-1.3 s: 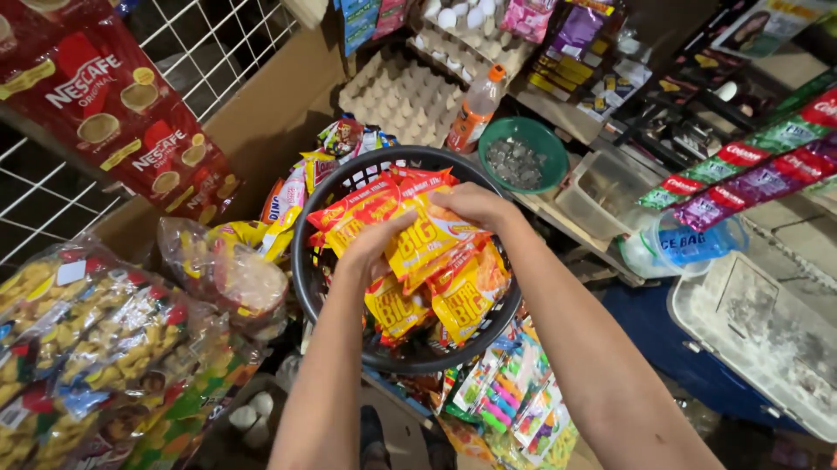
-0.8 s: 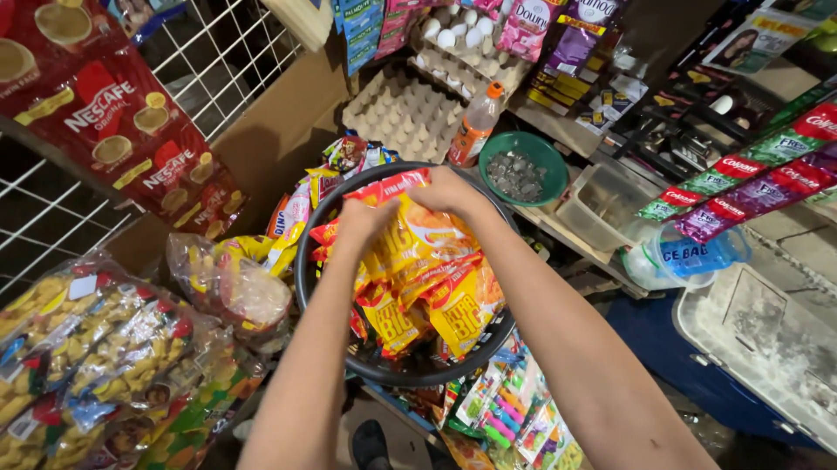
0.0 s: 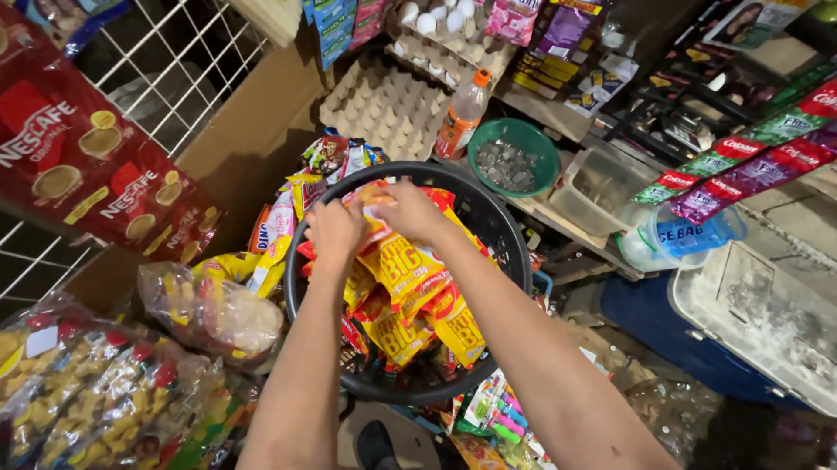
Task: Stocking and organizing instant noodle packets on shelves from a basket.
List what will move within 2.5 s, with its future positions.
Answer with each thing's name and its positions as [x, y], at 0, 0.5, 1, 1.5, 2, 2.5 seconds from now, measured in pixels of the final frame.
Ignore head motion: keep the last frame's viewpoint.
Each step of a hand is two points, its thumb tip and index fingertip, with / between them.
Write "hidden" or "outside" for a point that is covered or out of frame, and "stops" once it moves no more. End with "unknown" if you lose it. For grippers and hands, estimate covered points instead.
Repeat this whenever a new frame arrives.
yellow and red instant noodle packets: [399, 255] [403, 252] [403, 250] [403, 247] [453, 232] [443, 221]
yellow and red instant noodle packet: [364, 209] [369, 200] [345, 195] stops
left hand: [361, 201]/[339, 203] [378, 210]/[359, 199] [393, 231]/[372, 228] [392, 231]/[378, 240] [449, 209]/[449, 184] [455, 212]/[467, 193]
right hand: [372, 215]/[374, 199] [391, 209]/[399, 183] [405, 232]/[432, 211] [421, 219]/[451, 215] [469, 233]/[476, 251] [447, 247]/[474, 200]

